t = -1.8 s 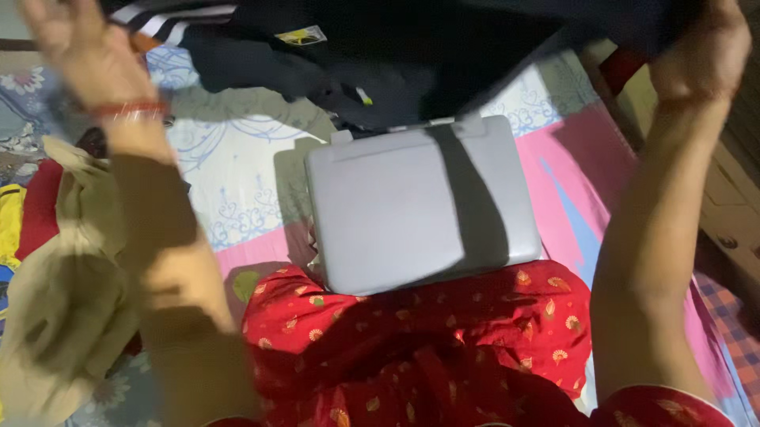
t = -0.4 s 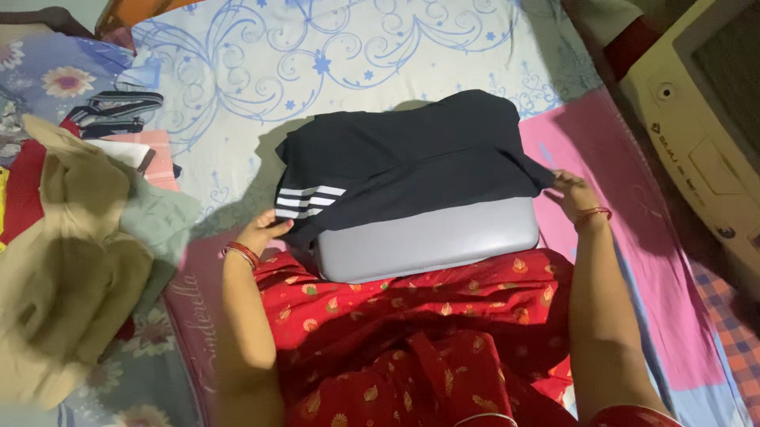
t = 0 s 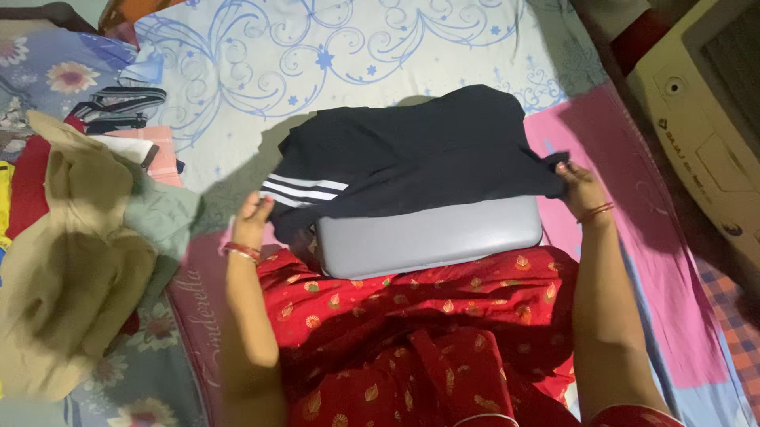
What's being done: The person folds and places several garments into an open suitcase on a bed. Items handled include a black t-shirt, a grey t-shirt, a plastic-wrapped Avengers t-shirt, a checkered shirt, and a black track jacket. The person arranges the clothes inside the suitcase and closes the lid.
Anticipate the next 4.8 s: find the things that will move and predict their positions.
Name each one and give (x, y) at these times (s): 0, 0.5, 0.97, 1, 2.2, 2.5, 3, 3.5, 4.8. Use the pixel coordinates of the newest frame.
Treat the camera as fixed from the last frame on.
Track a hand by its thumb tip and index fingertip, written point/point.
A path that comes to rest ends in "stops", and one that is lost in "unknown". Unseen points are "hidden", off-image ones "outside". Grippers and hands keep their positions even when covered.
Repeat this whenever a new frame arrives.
black track jacket with white stripes: (410, 157) (405, 175) (406, 176) (404, 175) (401, 179) (398, 178) (398, 178) (384, 191) (395, 201)
left hand: (270, 200)/(271, 193) (274, 232)/(273, 233) (284, 231)/(276, 225) (283, 233)/(275, 222) (407, 246)/(416, 216) (410, 243)/(413, 206) (349, 173)/(335, 140) (335, 118)/(321, 119) (296, 134)/(287, 111)
right hand: (562, 165)/(552, 162) (552, 191)/(557, 192) (363, 192)/(368, 172) (354, 193)/(358, 172) (536, 197)/(536, 188) (455, 193)/(451, 168) (435, 157)/(439, 123) (407, 116)/(413, 106) (482, 127)/(484, 112)

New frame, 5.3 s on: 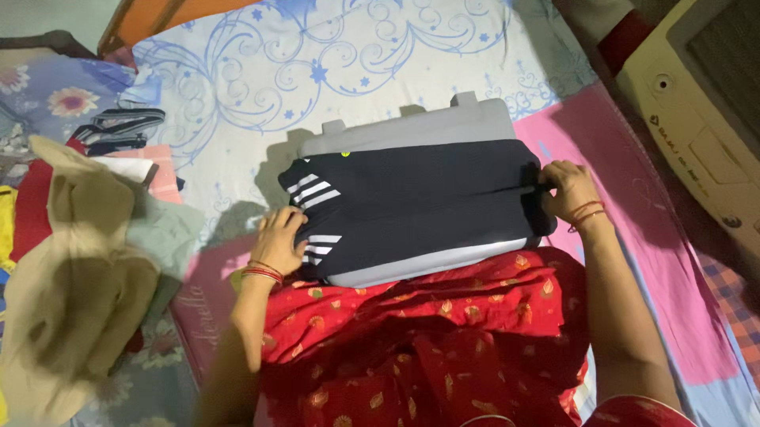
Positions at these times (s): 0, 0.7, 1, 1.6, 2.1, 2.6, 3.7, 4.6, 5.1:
left hand: (304, 243)/(303, 220) (328, 232)/(319, 224) (354, 224)/(347, 219) (409, 239)/(419, 222) (390, 226)/(395, 208) (392, 227)/(398, 210) (321, 211)/(319, 203) (329, 238)/(320, 233) (351, 207)/(325, 193)
right hand: (548, 190)/(545, 184) (551, 188)/(546, 173) (568, 166)/(556, 167) (568, 138)/(561, 146) (531, 164)/(521, 177) (568, 155)/(572, 150) (375, 228)/(368, 219) (383, 221)/(377, 210) (393, 169)/(409, 142)

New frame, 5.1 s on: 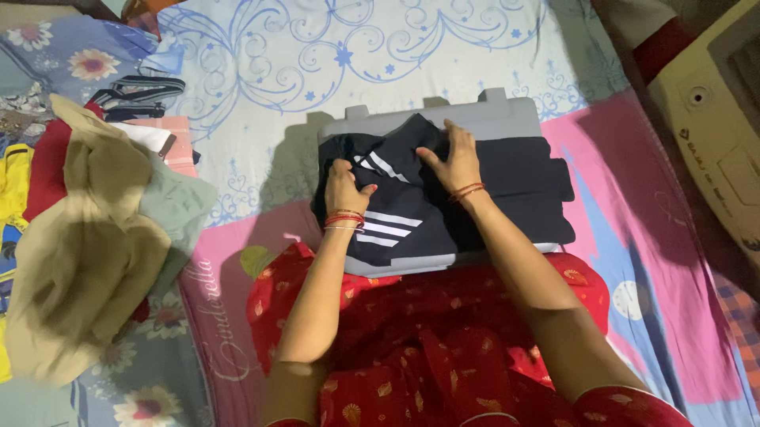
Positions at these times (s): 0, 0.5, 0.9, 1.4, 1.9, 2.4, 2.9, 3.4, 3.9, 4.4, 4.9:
left hand: (375, 186)/(350, 169) (365, 187)/(352, 168) (372, 202)/(377, 176) (349, 207)/(341, 200) (326, 211)/(297, 202) (342, 253)/(337, 212) (322, 210)/(323, 210) (356, 225)/(340, 194) (360, 204)/(340, 189) (353, 205)/(344, 201) (303, 212)/(314, 198)
right hand: (424, 152)/(444, 124) (447, 144)/(461, 116) (396, 207)/(389, 157) (395, 167)/(401, 155) (394, 174)/(396, 151) (376, 226)/(372, 217) (375, 238)/(374, 231) (383, 208)/(382, 205) (384, 209)/(384, 202) (381, 224)/(365, 203) (378, 229)/(373, 220)

